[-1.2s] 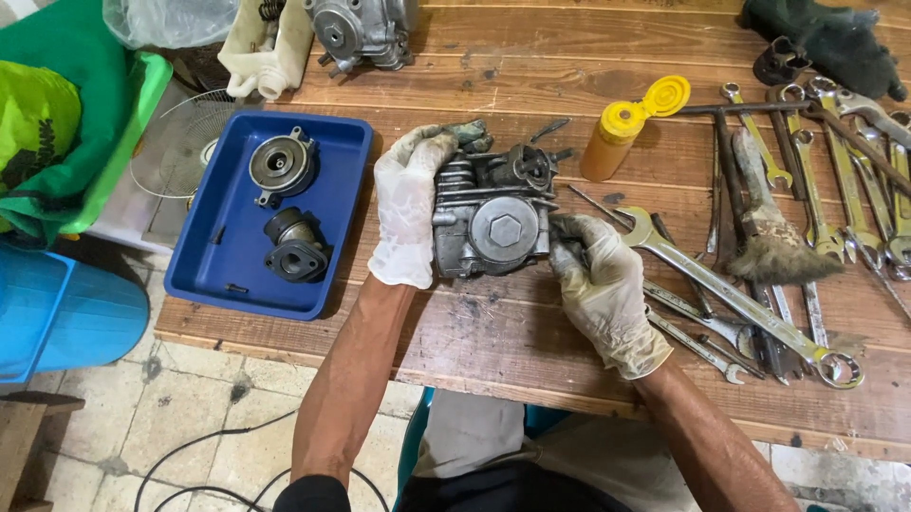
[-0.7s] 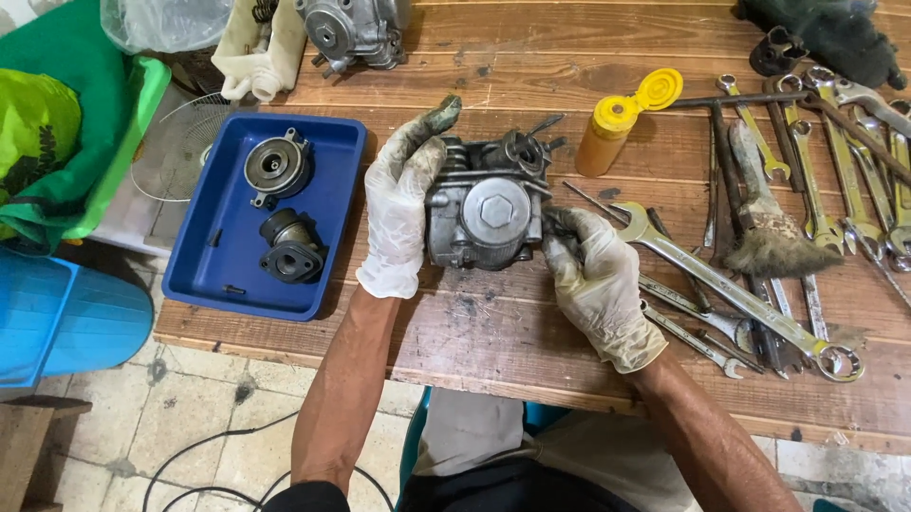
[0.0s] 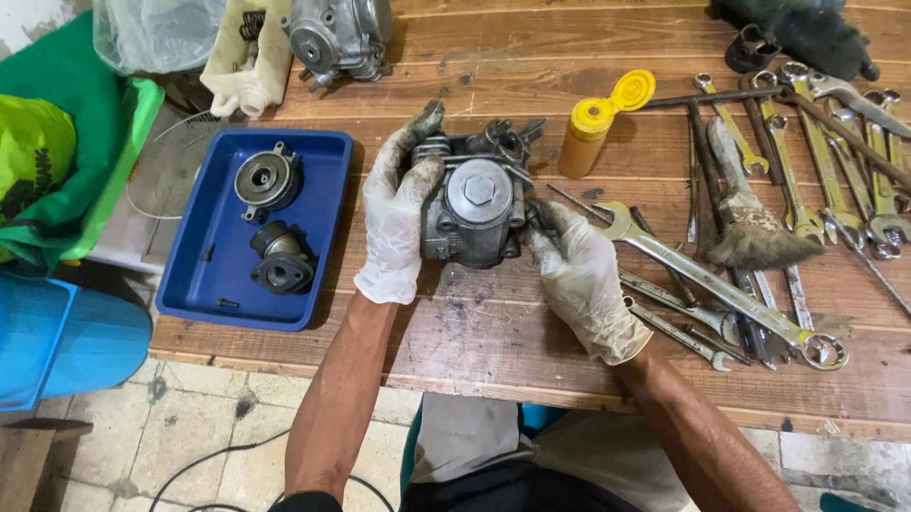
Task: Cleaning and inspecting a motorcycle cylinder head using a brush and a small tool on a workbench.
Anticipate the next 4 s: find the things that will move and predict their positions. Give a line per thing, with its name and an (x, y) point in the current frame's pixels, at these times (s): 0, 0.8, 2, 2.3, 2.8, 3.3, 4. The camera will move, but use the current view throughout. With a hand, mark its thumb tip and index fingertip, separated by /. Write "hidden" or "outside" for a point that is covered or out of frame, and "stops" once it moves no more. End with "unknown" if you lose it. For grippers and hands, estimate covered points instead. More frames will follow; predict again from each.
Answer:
gray metal motorcycle cylinder head: (477, 199) (506, 308) (501, 301) (504, 303) (496, 302) (488, 299) (483, 297)
large combination wrench: (719, 287) (719, 287) (723, 284) (756, 297) (735, 328) (708, 315) (695, 327)
left hand: (441, 154)/(431, 112) (479, 293)/(476, 238) (522, 334)/(511, 288) (520, 334)/(512, 289) (525, 368)/(504, 280) (531, 349)/(500, 274) (526, 344)/(499, 274)
right hand: (525, 231)/(524, 207) (558, 347)/(562, 312) (730, 302)/(728, 273) (751, 318)/(765, 287) (740, 342)/(741, 308) (699, 327)/(691, 297) (680, 341)/(678, 305)

